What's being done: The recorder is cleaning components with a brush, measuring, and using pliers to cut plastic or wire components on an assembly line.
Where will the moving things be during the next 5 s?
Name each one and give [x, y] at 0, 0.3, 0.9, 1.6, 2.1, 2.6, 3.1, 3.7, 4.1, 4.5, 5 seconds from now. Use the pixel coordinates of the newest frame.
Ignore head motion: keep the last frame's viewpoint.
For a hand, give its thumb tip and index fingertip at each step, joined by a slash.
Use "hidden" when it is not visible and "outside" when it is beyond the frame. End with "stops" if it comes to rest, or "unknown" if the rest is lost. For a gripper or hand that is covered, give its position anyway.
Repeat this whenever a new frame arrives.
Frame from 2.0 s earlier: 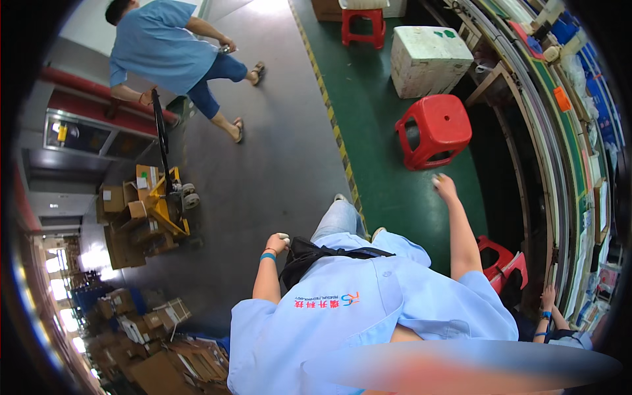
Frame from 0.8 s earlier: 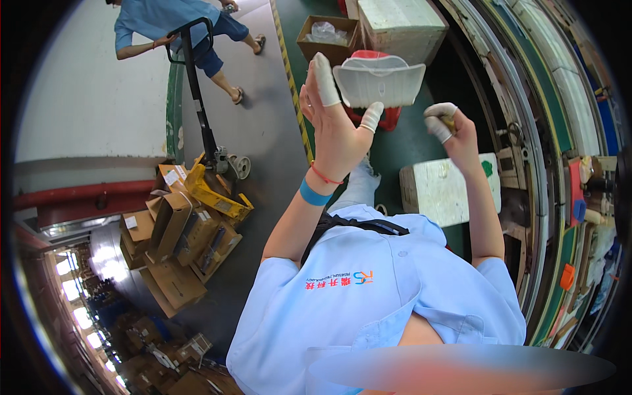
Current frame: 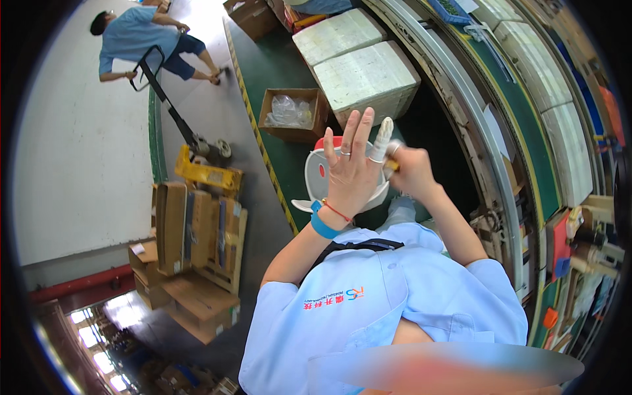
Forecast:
yellow utility knife: [391, 165] [490, 91] [538, 66] [542, 55] [566, 92] [594, 146] [578, 144] [551, 104] [543, 20] [509, 54] [564, 136]
left hand: [377, 156]/[386, 128] [445, 130]/[474, 117] [485, 86]/[509, 75] [494, 61]/[510, 53] [515, 96]/[531, 85] [530, 168]/[555, 167] [513, 179]/[541, 171] [498, 100]/[515, 79] [471, 45]/[489, 29] [459, 57]/[475, 43] [481, 96]/[487, 70]
right hand: [388, 162]/[387, 153] [467, 86]/[462, 80] [520, 65]/[505, 37] [535, 52]/[514, 13] [551, 77]/[545, 47] [568, 131]/[581, 111] [552, 137]/[562, 114] [529, 100]/[516, 39] [520, 27]/outside [507, 62]/[507, 49] [568, 136]/[572, 139]

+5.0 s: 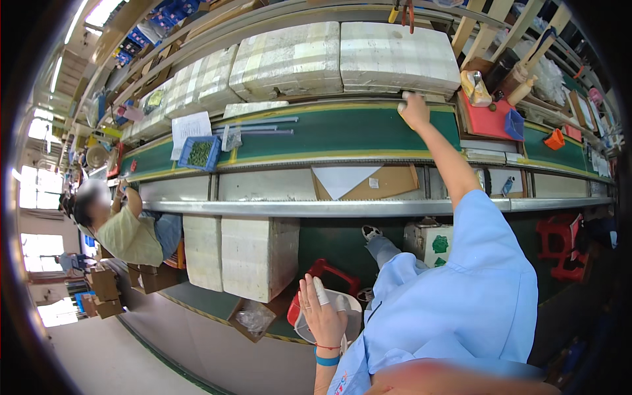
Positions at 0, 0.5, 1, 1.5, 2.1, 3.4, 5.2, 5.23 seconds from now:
yellow utility knife: [402, 110] [418, 123] [418, 123] [418, 123] [418, 123] [418, 123] hidden hidden
orange-handled cutting pliers: [408, 12] [412, 3] [420, 9] outside outside [384, 142] [318, 184] [318, 184]
left hand: [337, 298]/[315, 278] [347, 243]/[328, 212] [301, 220]/[287, 192] [285, 225]/[273, 197] [310, 218]/[302, 190] [301, 221]/[305, 204] [276, 231]/[273, 221] [276, 231]/[274, 220]
right hand: [404, 103]/[408, 95] [407, 14]/[404, 15] [418, 10]/[416, 4] outside outside [392, 150]/[393, 141] [345, 193]/[294, 167] [342, 195]/[294, 167]

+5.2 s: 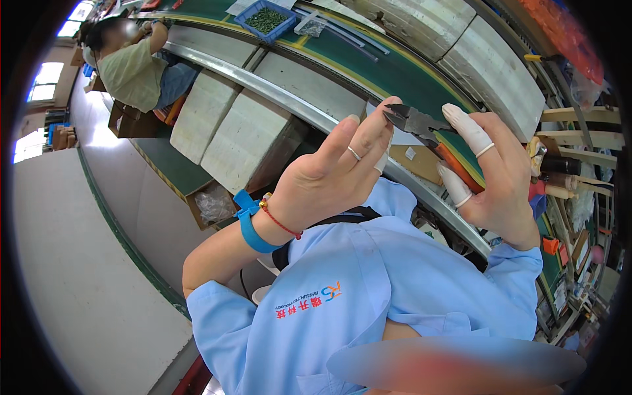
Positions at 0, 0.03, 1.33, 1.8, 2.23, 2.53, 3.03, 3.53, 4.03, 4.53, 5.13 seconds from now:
orange-handled cutting pliers: [431, 133] [431, 134] [425, 131] [418, 130] [411, 128] [409, 128] [404, 125] [405, 128] [404, 128] [443, 99] [469, 161]
left hand: [361, 148]/[360, 134] [360, 148]/[361, 134] [349, 149]/[365, 137] [346, 143]/[363, 134] [353, 145]/[359, 128] [351, 145]/[358, 125] [351, 150]/[360, 129] [348, 151]/[357, 132] [347, 154]/[356, 133] [347, 154]/[356, 127] [355, 193]/[393, 182]
right hand: [455, 164]/[451, 109] [452, 164]/[450, 109] [450, 161]/[445, 108] [444, 162]/[442, 109] [436, 158]/[427, 107] [438, 158]/[423, 107] [434, 153]/[421, 100] [433, 153]/[421, 102] [432, 152]/[420, 101] [455, 132]/[449, 77] [488, 168]/[470, 113]

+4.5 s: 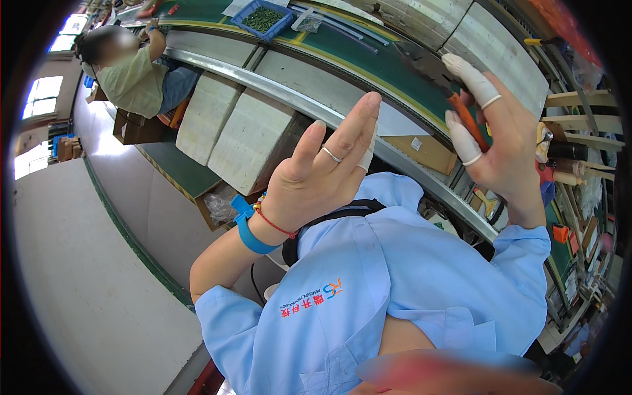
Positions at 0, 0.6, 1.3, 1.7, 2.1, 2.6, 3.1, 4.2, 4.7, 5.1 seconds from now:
orange-handled cutting pliers: [444, 84] [474, 148] [361, 173] [348, 177] [345, 173] [346, 173] [340, 182] [328, 188] [333, 190] [373, 181]
left hand: [349, 145]/[356, 117] [358, 184]/[396, 171] [257, 184]/[196, 59] [253, 196]/[154, 86] [254, 194]/[159, 83] [257, 193]/[161, 87] [258, 202]/[152, 99] [254, 208]/[145, 113] [260, 210]/[153, 113] [253, 203]/[157, 106]
right hand: [459, 118]/[448, 61] [494, 155]/[472, 97] [378, 177]/[374, 120] [366, 179]/[358, 121] [372, 170]/[361, 115] [373, 169]/[359, 119] [354, 181]/[349, 128] [348, 187]/[331, 131] [353, 183]/[331, 134] [376, 180]/[359, 126]

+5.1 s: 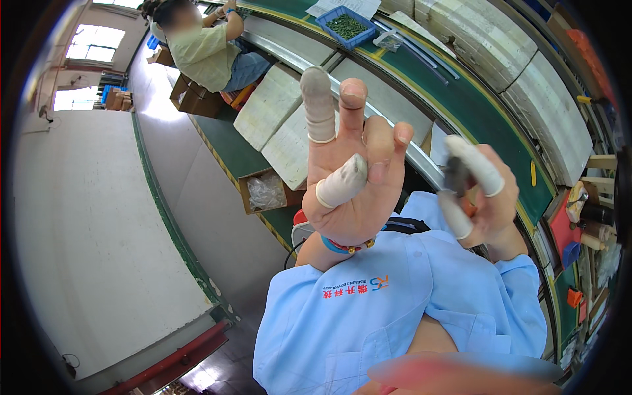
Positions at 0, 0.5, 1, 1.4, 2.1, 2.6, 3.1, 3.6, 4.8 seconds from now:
orange-handled cutting pliers: [458, 182] [501, 131] [520, 151] [521, 158] [524, 170] stops
left hand: [368, 172]/[307, 61] [356, 143]/[344, 55] [309, 106]/[340, 150] [358, 123]/[390, 93] [398, 113]/[396, 82] [392, 117]/[392, 105] [407, 148]/[404, 123] [415, 152]/[419, 143] [405, 158]/[402, 151]
right hand: [447, 190]/[450, 137] [491, 140]/[504, 116] [517, 159]/[525, 145] [516, 143]/[522, 134] [403, 150]/[407, 140] [398, 131]/[403, 127] [416, 140]/[416, 140] [418, 122]/[396, 126] [406, 132]/[381, 148]

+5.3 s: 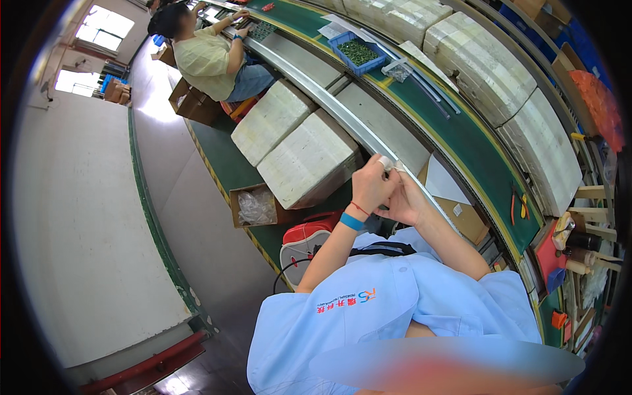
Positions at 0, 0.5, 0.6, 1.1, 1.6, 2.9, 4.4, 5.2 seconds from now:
left hand: [395, 171]/[389, 169] [388, 163]/[386, 159] [390, 166]/[390, 161] [390, 185]/[384, 181] [292, 185]/[288, 188] [273, 299]/[272, 297] [312, 243]/[316, 241] [329, 159]/[328, 162]
right hand: [395, 167]/[375, 174] [409, 151]/[387, 144] [404, 153]/[381, 152] [389, 171]/[374, 173] [399, 186]/[389, 180] [342, 191]/[348, 191] [482, 159]/[483, 155] [485, 150]/[482, 147]

